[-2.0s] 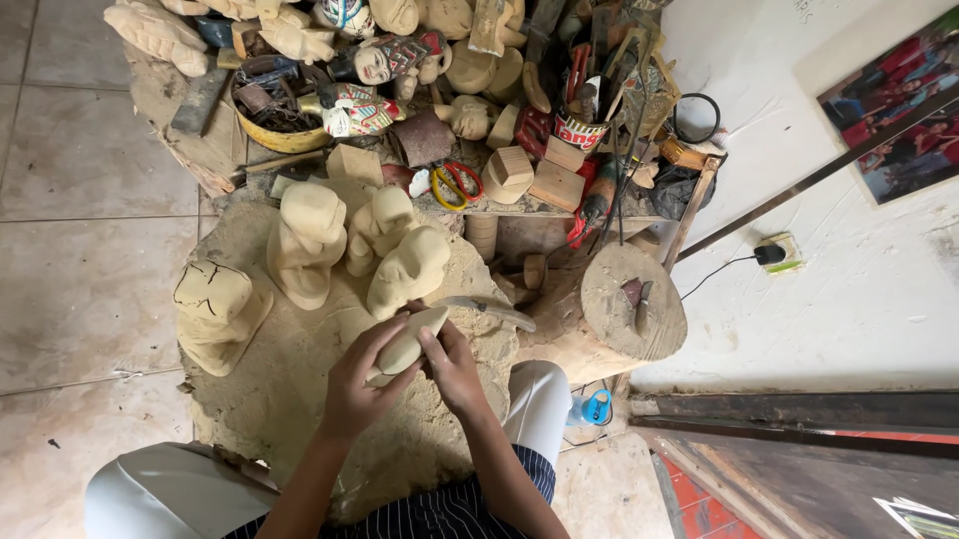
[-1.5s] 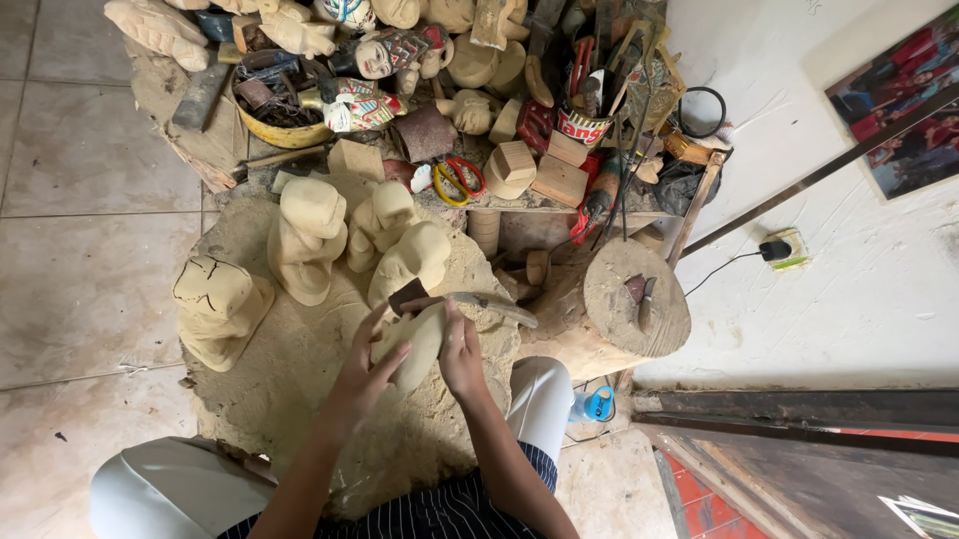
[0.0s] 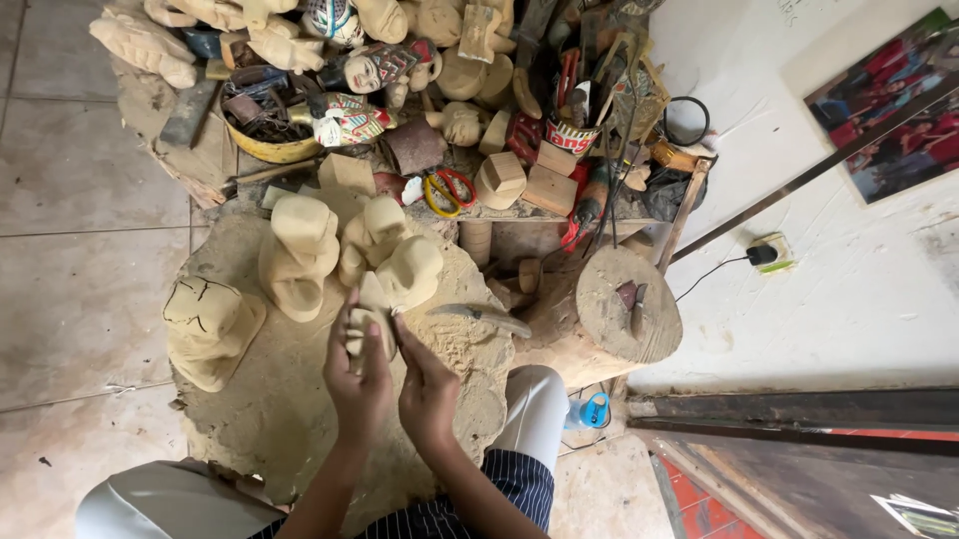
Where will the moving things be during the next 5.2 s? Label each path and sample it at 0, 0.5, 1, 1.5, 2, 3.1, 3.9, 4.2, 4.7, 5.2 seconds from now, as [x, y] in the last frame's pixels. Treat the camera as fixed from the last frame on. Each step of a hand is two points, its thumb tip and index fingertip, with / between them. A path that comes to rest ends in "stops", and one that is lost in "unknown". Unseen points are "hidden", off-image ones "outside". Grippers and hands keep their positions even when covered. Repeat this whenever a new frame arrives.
pale wooden carving with pointed tip: [370, 320] [378, 316] [388, 322] [374, 299] [398, 319] [377, 296] [400, 318] [393, 318] [385, 321] [396, 322]
dark brown sandpaper piece with white backing: [393, 320] [404, 312] [414, 312] [397, 317] [422, 298] [399, 314] [425, 296] [422, 296] hidden hidden
left hand: [375, 332]/[359, 301] [385, 322]/[366, 283] [391, 323]/[375, 288] [387, 312]/[370, 277] [402, 322]/[384, 284] [386, 308]/[371, 273] [403, 318]/[385, 282] [394, 315]/[372, 278] [323, 303]/[349, 287] [348, 316]/[376, 321]
right hand: [406, 352]/[404, 322] [417, 343]/[406, 314] [421, 335]/[416, 307] [419, 336]/[413, 307] [424, 318]/[423, 289] [424, 333]/[415, 307] [430, 321]/[420, 297] [428, 324]/[415, 298] [444, 320]/[421, 299] [481, 305]/[455, 282]

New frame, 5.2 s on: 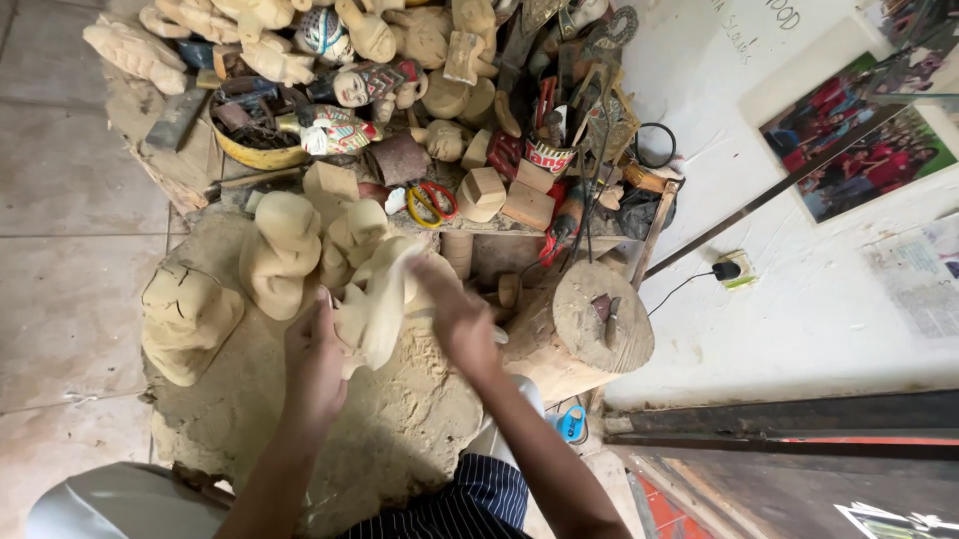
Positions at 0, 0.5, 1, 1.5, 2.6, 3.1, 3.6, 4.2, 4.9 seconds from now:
pale wooden carving with pointed tip: [373, 311] [363, 308] [380, 308] [366, 284] [393, 298] [362, 270] [390, 292] [405, 293] [380, 305]
dark brown sandpaper piece with white backing: hidden hidden [402, 294] [389, 306] [424, 287] [386, 299] [419, 285] [432, 269] [454, 305]
left hand: [326, 304]/[353, 309] [322, 285]/[347, 292] [361, 302]/[366, 290] [365, 295]/[365, 281] [393, 298]/[379, 266] [371, 278]/[363, 256] [392, 290]/[379, 259] [400, 296]/[392, 262] [356, 293]/[364, 290]
right hand: [456, 298]/[432, 274] [449, 303]/[434, 269] [414, 323]/[405, 289] [406, 335]/[400, 304] [428, 314]/[426, 286] [411, 331]/[399, 295] [422, 312]/[421, 284] [439, 310]/[431, 276] [475, 300]/[470, 287]

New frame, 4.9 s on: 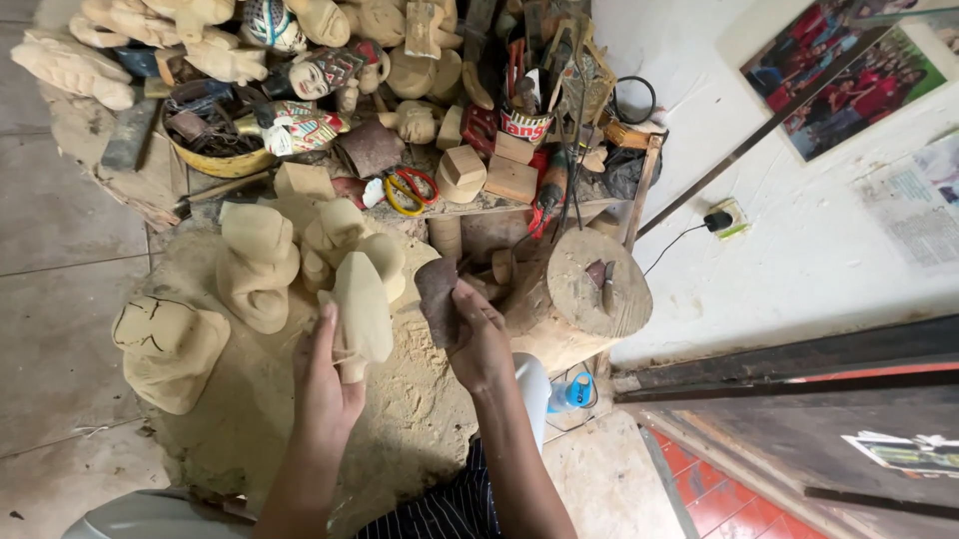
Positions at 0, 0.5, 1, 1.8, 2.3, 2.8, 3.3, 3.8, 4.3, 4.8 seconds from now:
pale wooden carving with pointed tip: [358, 313] [358, 317] [344, 299] [347, 303] [348, 299] [347, 300] [358, 305] [332, 295] [350, 303] [323, 297]
dark brown sandpaper piece with white backing: [437, 299] [431, 310] [369, 321] [369, 302] [373, 292] [371, 309] [384, 283] [355, 316] [378, 294] [421, 319]
left hand: [330, 304]/[339, 299] [337, 307]/[335, 311] [344, 317]/[347, 308] [342, 311]/[334, 289] [340, 304]/[334, 283] [340, 308]/[336, 289] [349, 306]/[343, 281] [330, 305]/[329, 286] [340, 305]/[339, 287] [279, 284]/[301, 270]
right hand: [458, 292]/[451, 279] [437, 309]/[439, 298] [395, 339]/[388, 307] [388, 327]/[376, 299] [383, 320]/[379, 289] [386, 327]/[382, 302] [396, 322]/[384, 289] [389, 336]/[367, 308] [388, 326]/[378, 298] [434, 314]/[432, 299]

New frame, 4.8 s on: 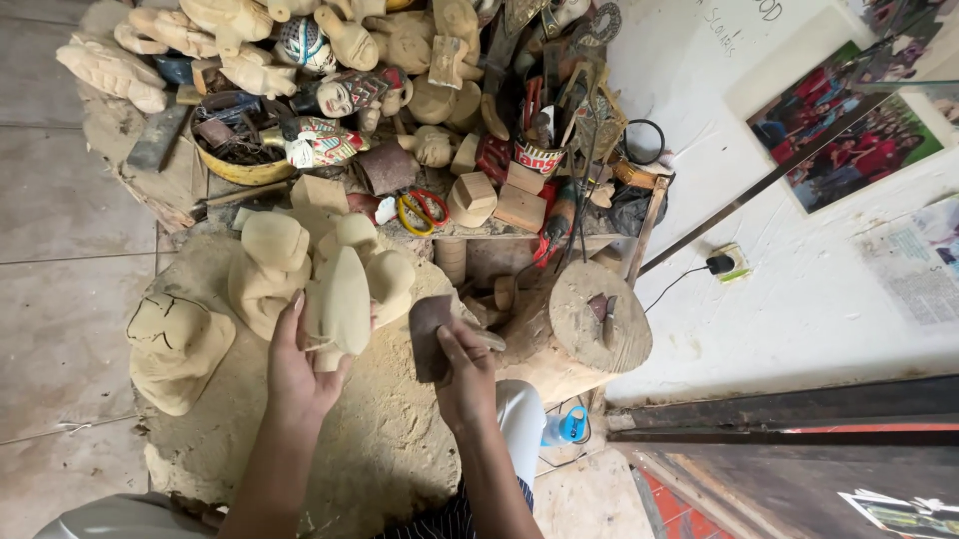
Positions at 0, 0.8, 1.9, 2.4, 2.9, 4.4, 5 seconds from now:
pale wooden carving with pointed tip: [340, 305] [363, 330] [361, 317] [360, 309] [376, 330] [350, 346] [373, 356]
dark brown sandpaper piece with white backing: [430, 335] [379, 294] [379, 312] [384, 323] [397, 309] [374, 334] [381, 316]
left hand: [300, 289]/[320, 277] [322, 301]/[370, 290] [341, 309]/[342, 273] [336, 302]/[355, 264] [352, 317]/[364, 276] [311, 308]/[370, 310] [356, 315]/[398, 316]
right hand: [442, 332]/[442, 316] [405, 327]/[373, 304] [397, 349]/[383, 320] [414, 360]/[388, 332] [414, 343]/[400, 317] [395, 368]/[377, 337] [397, 355]/[382, 326]

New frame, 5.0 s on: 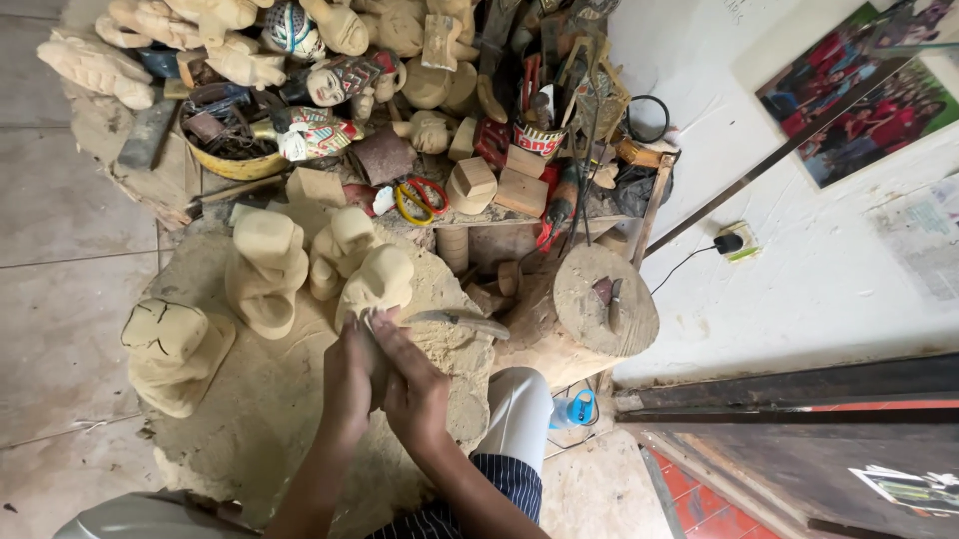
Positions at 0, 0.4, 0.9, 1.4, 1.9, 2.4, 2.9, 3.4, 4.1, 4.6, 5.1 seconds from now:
pale wooden carving with pointed tip: [367, 359] [361, 371] [333, 343] [361, 368] [339, 339] [367, 363] [338, 336] [368, 354] [368, 343] [341, 320] [368, 354]
dark brown sandpaper piece with white backing: [373, 319] [360, 327] [340, 357] [357, 324] [348, 360] [365, 331] [346, 360] [367, 322] [375, 314] [356, 336] [368, 315]
left hand: [347, 319]/[392, 317] [335, 325]/[374, 322] [311, 321]/[354, 329] [347, 340]/[370, 353] [319, 328]/[348, 333] [344, 335]/[373, 354] [316, 320]/[344, 333] [347, 334]/[378, 338] [337, 321]/[368, 321] [319, 311]/[347, 303] [348, 321]/[371, 335]
right hand: [392, 359]/[374, 330] [375, 360]/[359, 335] [369, 385]/[342, 364] [366, 354]/[360, 338] [363, 376]/[353, 370] [377, 358]/[366, 353] [368, 381]/[345, 366] [384, 355]/[362, 341] [384, 351]/[377, 332] [386, 367]/[362, 344] [388, 352]/[359, 340]

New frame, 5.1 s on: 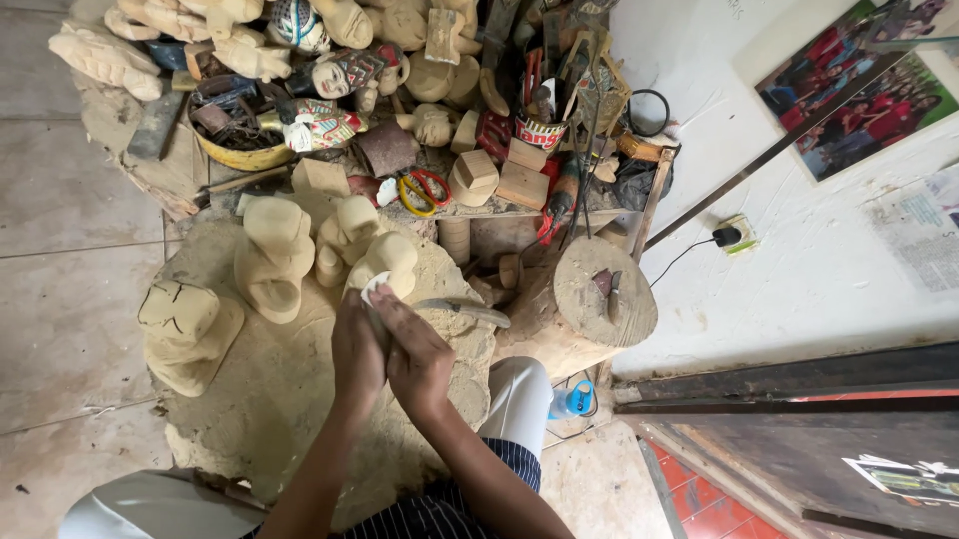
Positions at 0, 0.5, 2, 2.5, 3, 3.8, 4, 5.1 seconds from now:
pale wooden carving with pointed tip: [375, 326] [350, 304] [407, 278] [399, 263] [392, 254] [375, 245] [400, 268] [361, 270]
dark brown sandpaper piece with white backing: [375, 287] [360, 334] [416, 214] [410, 219] [400, 253] [386, 276] [407, 241] [425, 303]
left hand: [356, 294]/[378, 309] [343, 290]/[358, 285] [387, 236]/[399, 261] [387, 216]/[402, 240] [383, 221]/[397, 243] [355, 213]/[365, 241] [379, 225]/[392, 249] [346, 225]/[358, 237]
right hand: [394, 323]/[367, 311] [389, 349]/[360, 336] [430, 228]/[437, 208] [433, 253]/[408, 226] [431, 275]/[407, 253] [416, 301]/[384, 276] [429, 278]/[406, 250] [433, 297]/[433, 279]

